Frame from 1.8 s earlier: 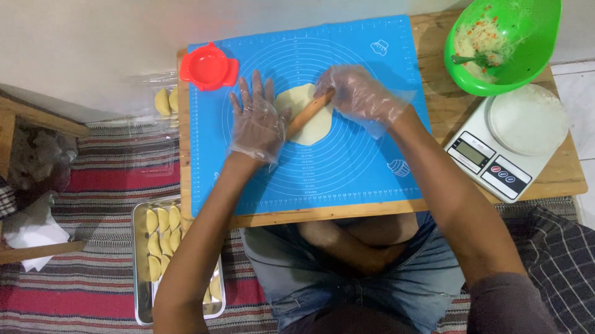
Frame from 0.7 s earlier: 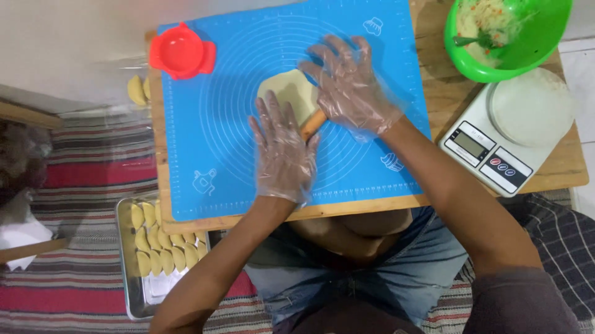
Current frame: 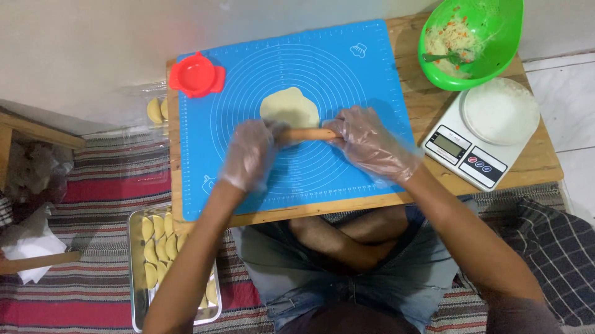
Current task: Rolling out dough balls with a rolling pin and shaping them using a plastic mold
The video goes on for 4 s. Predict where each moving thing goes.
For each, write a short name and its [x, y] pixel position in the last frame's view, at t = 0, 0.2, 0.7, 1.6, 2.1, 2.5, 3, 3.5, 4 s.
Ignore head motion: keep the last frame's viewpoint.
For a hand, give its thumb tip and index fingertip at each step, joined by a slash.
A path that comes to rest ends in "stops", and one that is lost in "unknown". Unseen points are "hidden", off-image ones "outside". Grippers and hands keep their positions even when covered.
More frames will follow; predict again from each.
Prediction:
wooden rolling pin: [307, 135] [305, 124] [307, 111] [324, 83] [298, 110] [292, 105] [281, 89] [270, 82] [293, 105]
left hand: [285, 124]/[276, 132] [297, 98]/[290, 82] [315, 72]/[303, 41] [306, 9]/[312, 13] [273, 69]/[262, 59] [283, 86]/[259, 64] [265, 51]/[249, 39] [247, 77]/[247, 48] [291, 34]/[282, 40]
right hand: [329, 140]/[329, 134] [313, 136]/[318, 127] [307, 104]/[333, 85] [338, 59]/[347, 79] [315, 110]/[304, 101] [290, 76]/[307, 73] [281, 55]/[283, 52] [281, 67]/[280, 61] [300, 109]/[300, 109]

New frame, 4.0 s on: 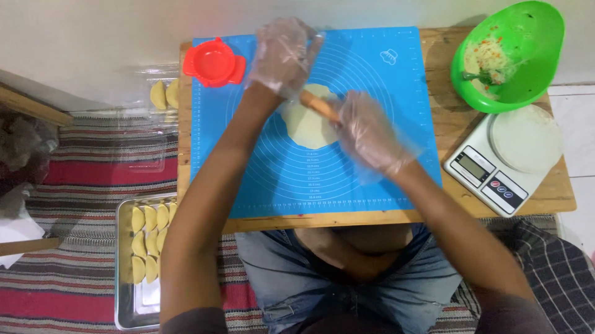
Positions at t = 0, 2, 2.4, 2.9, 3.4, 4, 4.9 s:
wooden rolling pin: [321, 108] [293, 142] [316, 116] [318, 124] [320, 139] [326, 152] [340, 175]
left hand: [329, 32]/[316, 36] [290, 91]/[273, 67] [306, 88]/[286, 64] [313, 105]/[291, 73] [321, 131]/[295, 101] [339, 160]/[309, 127] [286, 112]/[279, 109]
right hand: [330, 113]/[329, 114] [310, 144]/[309, 163] [320, 88]/[325, 93] [314, 91]/[307, 61] [329, 111]/[318, 83] [339, 135]/[334, 100] [352, 181]/[346, 168]

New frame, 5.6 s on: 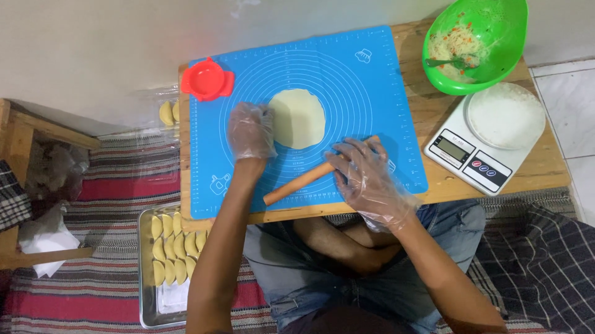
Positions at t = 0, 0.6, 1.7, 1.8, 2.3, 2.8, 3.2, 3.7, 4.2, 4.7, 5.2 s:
flat round dough sheet: [297, 119] [297, 119] [297, 117] [297, 117] [300, 120] [299, 124] [307, 118] [308, 99] [355, 101] [356, 99] [317, 120]
red plastic dumpling mold: [207, 81] [207, 81] [207, 81] [207, 81] [207, 81] [207, 81] [207, 81] [207, 81] [213, 80] [287, 118] [309, 137]
left hand: [267, 108]/[266, 111] [266, 105]/[264, 111] [269, 106]/[267, 112] [267, 104]/[266, 112] [276, 106]/[266, 98] [305, 119]/[285, 95] [301, 120]/[302, 114] [268, 100]/[269, 91] [240, 98]/[201, 61] [300, 140]/[285, 97] [297, 116]/[305, 101]
right hand: [335, 173]/[325, 158] [337, 172]/[326, 157] [322, 157]/[315, 135] [325, 158]/[316, 135] [292, 106]/[276, 93] [280, 93]/[275, 94] [299, 96]/[298, 99] [325, 73]/[317, 73] [360, 74]/[352, 75] [356, 73]/[346, 75] [311, 90]/[304, 93]

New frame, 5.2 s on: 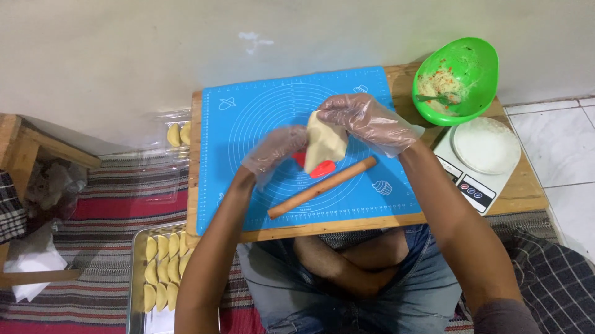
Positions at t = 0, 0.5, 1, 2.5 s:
flat round dough sheet: [324, 141] [317, 146] stops
left hand: [305, 138]/[311, 126] [302, 133]/[294, 129] [298, 127]/[290, 127] [304, 143]/[290, 139]
right hand: [320, 115]/[313, 118] [328, 144]/[322, 132] [323, 130]/[317, 125] [331, 142]/[336, 144]

